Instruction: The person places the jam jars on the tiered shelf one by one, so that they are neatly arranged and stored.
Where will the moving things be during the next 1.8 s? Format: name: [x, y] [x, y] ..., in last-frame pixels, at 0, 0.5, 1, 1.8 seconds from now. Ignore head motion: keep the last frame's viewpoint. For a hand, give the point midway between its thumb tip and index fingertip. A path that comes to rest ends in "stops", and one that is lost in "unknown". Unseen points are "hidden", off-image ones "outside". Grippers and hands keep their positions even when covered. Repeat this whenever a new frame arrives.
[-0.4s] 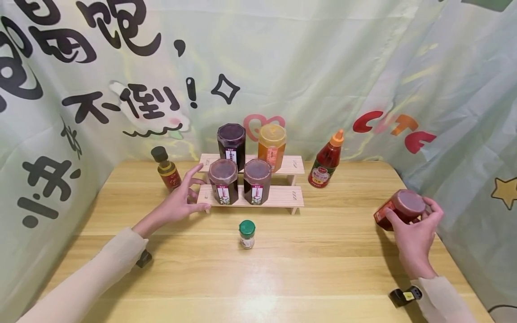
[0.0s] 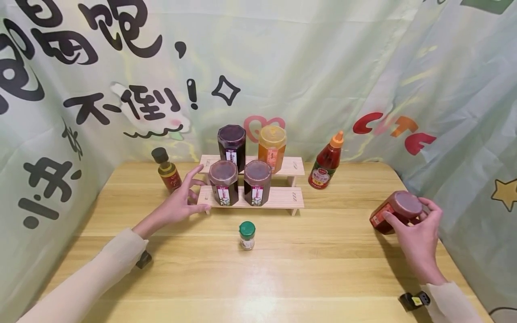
red jam jar: [395, 213] [378, 208] [348, 204] [303, 190]
right hand: [411, 206] [392, 203] [359, 197] [310, 185]

